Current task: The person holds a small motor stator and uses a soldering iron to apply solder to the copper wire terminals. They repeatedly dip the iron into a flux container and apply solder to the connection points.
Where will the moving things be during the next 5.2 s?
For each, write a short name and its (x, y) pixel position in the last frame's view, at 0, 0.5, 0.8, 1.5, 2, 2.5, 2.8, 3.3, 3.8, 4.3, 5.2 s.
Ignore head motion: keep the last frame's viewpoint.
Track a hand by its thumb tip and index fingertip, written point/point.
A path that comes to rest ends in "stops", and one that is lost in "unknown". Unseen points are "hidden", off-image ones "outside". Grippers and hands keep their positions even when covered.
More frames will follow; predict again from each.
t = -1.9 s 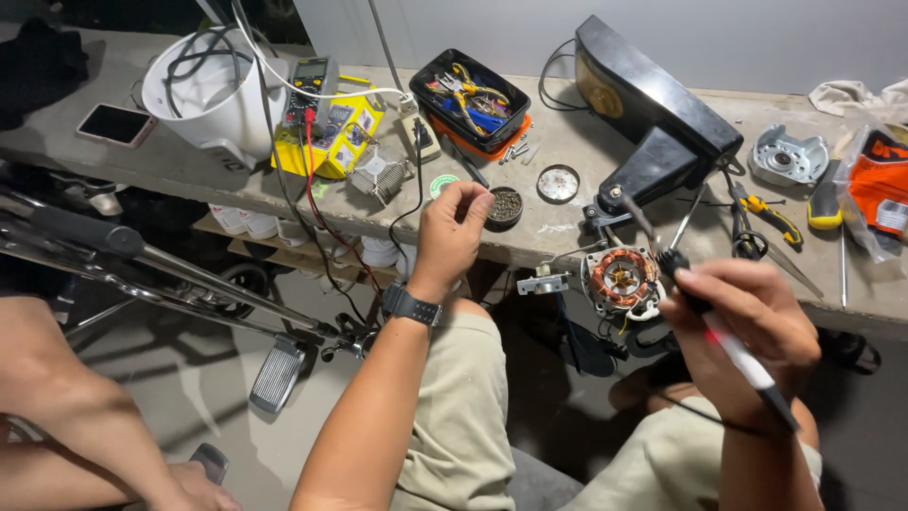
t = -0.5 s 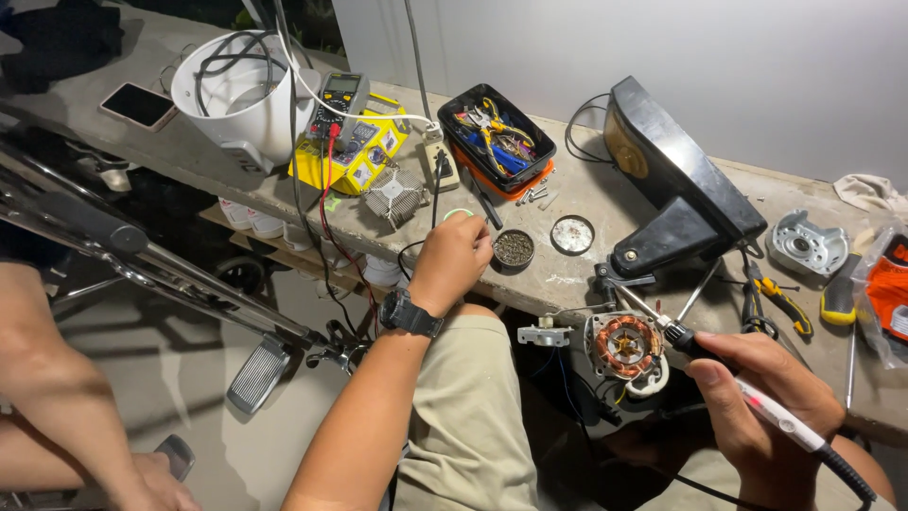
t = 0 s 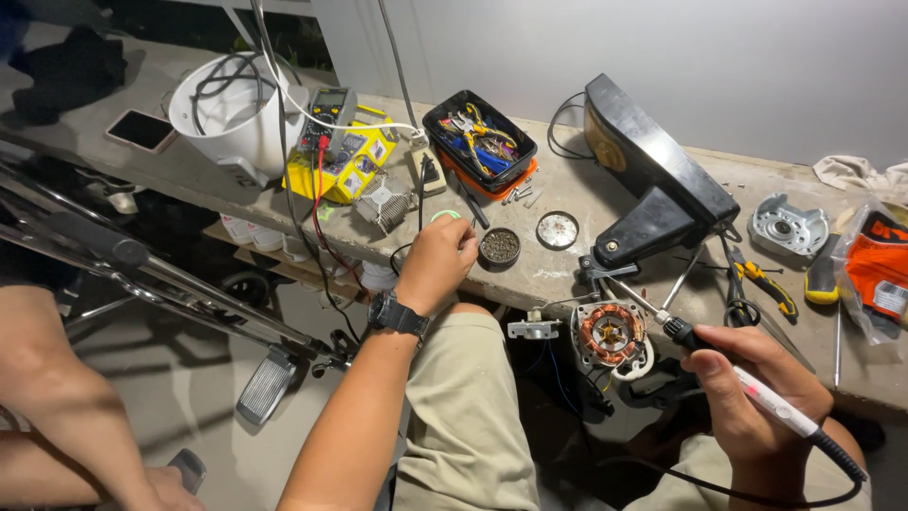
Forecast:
soldering iron with white and black handle: (724, 363) (730, 351) (767, 364) (729, 379) (752, 369) (768, 384) (784, 385) (762, 391) (758, 407) (741, 389) (731, 381)
solder spool with green label: (445, 217) (445, 217) (445, 217) (442, 206) (519, 233) (545, 241) (549, 232) stops
left hand: (470, 239)/(467, 245) (487, 232)/(485, 239) (532, 247)/(529, 252) (453, 219)/(433, 183) (535, 247)/(511, 204) (545, 265)/(543, 219) (569, 263)/(574, 255) (612, 267)/(604, 275) (611, 289)/(607, 292) (607, 283)/(603, 286) (606, 279)/(602, 285)
right hand: (702, 351)/(703, 329) (713, 343)/(710, 316) (737, 355)/(751, 331) (712, 371)/(720, 343) (733, 358)/(741, 339) (757, 376)/(750, 355) (776, 376)/(764, 361) (750, 384)/(747, 368) (742, 399)/(739, 383) (727, 381)/(725, 366) (714, 371)/(714, 359)

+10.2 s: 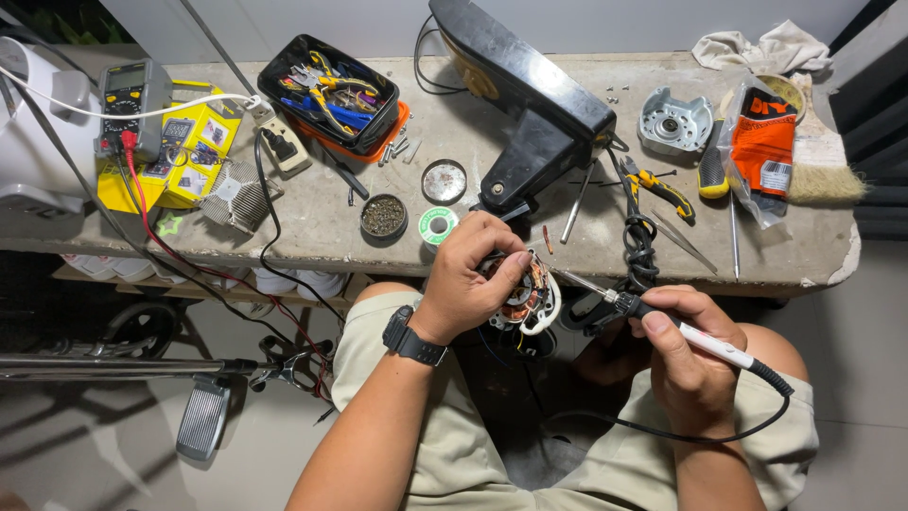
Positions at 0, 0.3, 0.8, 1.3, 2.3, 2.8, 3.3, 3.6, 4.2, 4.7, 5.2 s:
soldering iron with white and black handle: (670, 322) (670, 322) (670, 323) (670, 322) (670, 321) (673, 325) (667, 322) (668, 322) (679, 320) (677, 316) (716, 326)
left hand: (523, 252)/(520, 257) (520, 247)/(516, 257) (520, 246)/(515, 257) (519, 248)/(516, 258) (518, 249)/(515, 258) (517, 249)/(513, 259) (518, 249)/(514, 258) (518, 249)/(514, 258) (517, 252)/(514, 257) (417, 266)/(419, 259) (415, 307)/(373, 251)
right hand: (650, 316)/(649, 299) (651, 316)/(650, 301) (650, 318)/(648, 300) (649, 317)/(648, 301) (650, 317)/(649, 301) (652, 324)/(656, 305) (645, 318)/(649, 301) (646, 317)/(650, 300) (664, 317)/(663, 299) (667, 311)/(661, 294) (706, 318)/(703, 300)

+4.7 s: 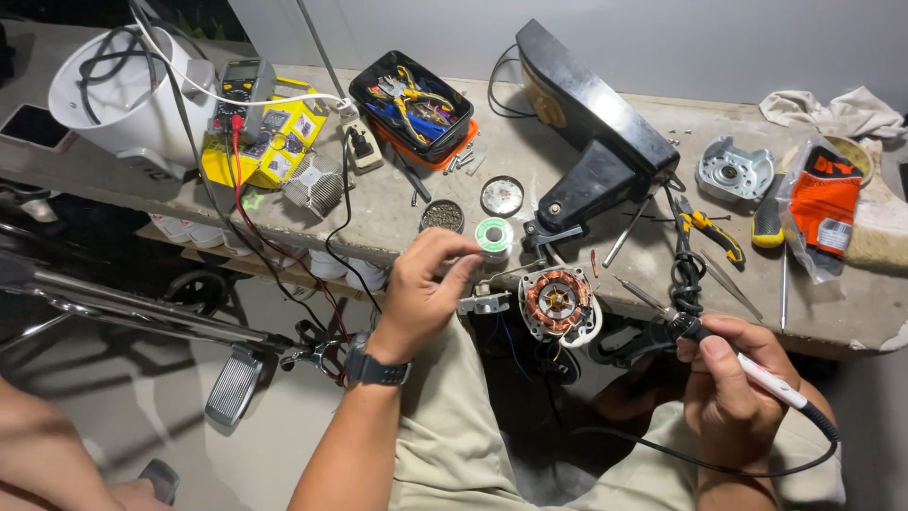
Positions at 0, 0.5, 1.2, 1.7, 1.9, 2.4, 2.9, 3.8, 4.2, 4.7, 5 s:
soldering iron with white and black handle: (724, 348) (763, 364) (871, 414) (852, 421) (838, 423) (767, 375) (736, 372) (763, 386) (745, 390) (732, 390) (731, 389)
metal tweezers: (731, 285) (731, 285) (653, 248) (578, 211) (413, 188) (409, 222) (418, 227) (549, 283) (574, 279) stops
left hand: (478, 259)/(480, 254) (475, 293)/(446, 237) (734, 308)/(736, 305) (565, 201)/(564, 204) (422, 198)/(408, 190) (419, 227)/(412, 221) (428, 233)/(422, 224) (559, 290)/(548, 273) (585, 289)/(572, 274) stops
right hand: (713, 341)/(709, 324) (753, 354)/(752, 337) (878, 397)/(878, 393) (862, 409)/(868, 394) (838, 412)/(847, 394) (767, 365)/(770, 348) (734, 357)/(742, 345) (756, 374)/(751, 360) (733, 379)/(727, 365) (721, 380)/(716, 365) (718, 379)/(713, 365)

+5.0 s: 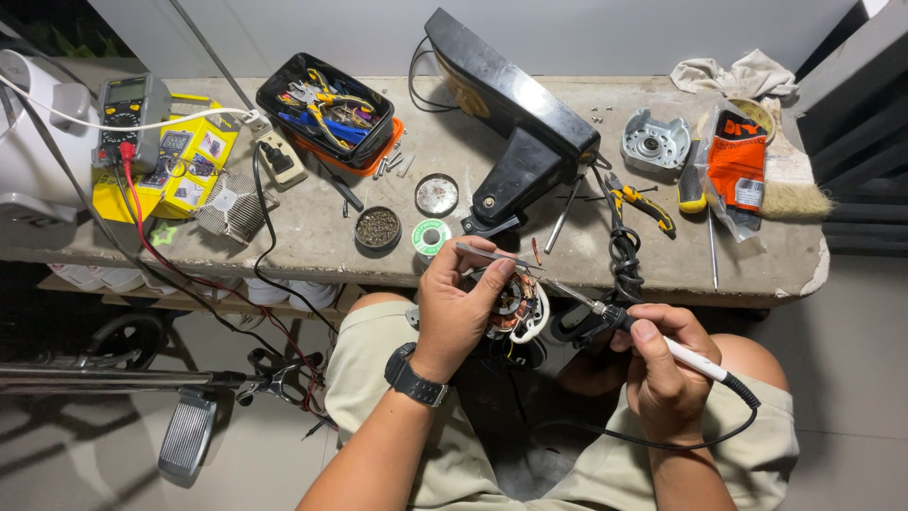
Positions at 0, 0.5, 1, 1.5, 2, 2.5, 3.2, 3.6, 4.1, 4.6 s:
metal tweezers: (498, 257) (498, 257) (497, 254) (497, 255) (383, 233) (291, 231) (323, 233) stops
left hand: (507, 262)/(494, 251) (509, 261)/(495, 251) (509, 260)/(495, 250) (507, 260)/(493, 249) (397, 235)/(385, 230) (303, 244)/(298, 250) (328, 242)/(314, 230) (467, 270)/(464, 253) (488, 267)/(494, 262) (505, 267)/(504, 270)
right hand: (642, 326)/(637, 314) (637, 325)/(635, 313) (639, 324)/(634, 312) (637, 323)/(634, 312) (633, 326)/(635, 314) (632, 320)/(635, 310) (628, 320)/(629, 308) (626, 321)/(626, 309) stops

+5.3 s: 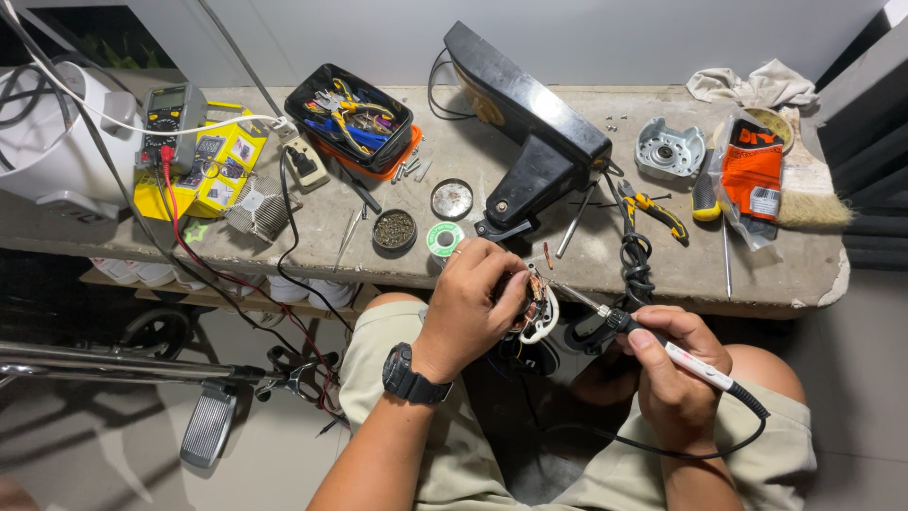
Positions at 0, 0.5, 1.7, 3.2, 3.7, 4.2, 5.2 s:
left hand: (523, 272)/(521, 275) (523, 272)/(521, 275) (526, 273)/(525, 277) (502, 262)/(505, 260) (495, 263)/(501, 250) (510, 269)/(512, 270) (511, 275)/(514, 278)

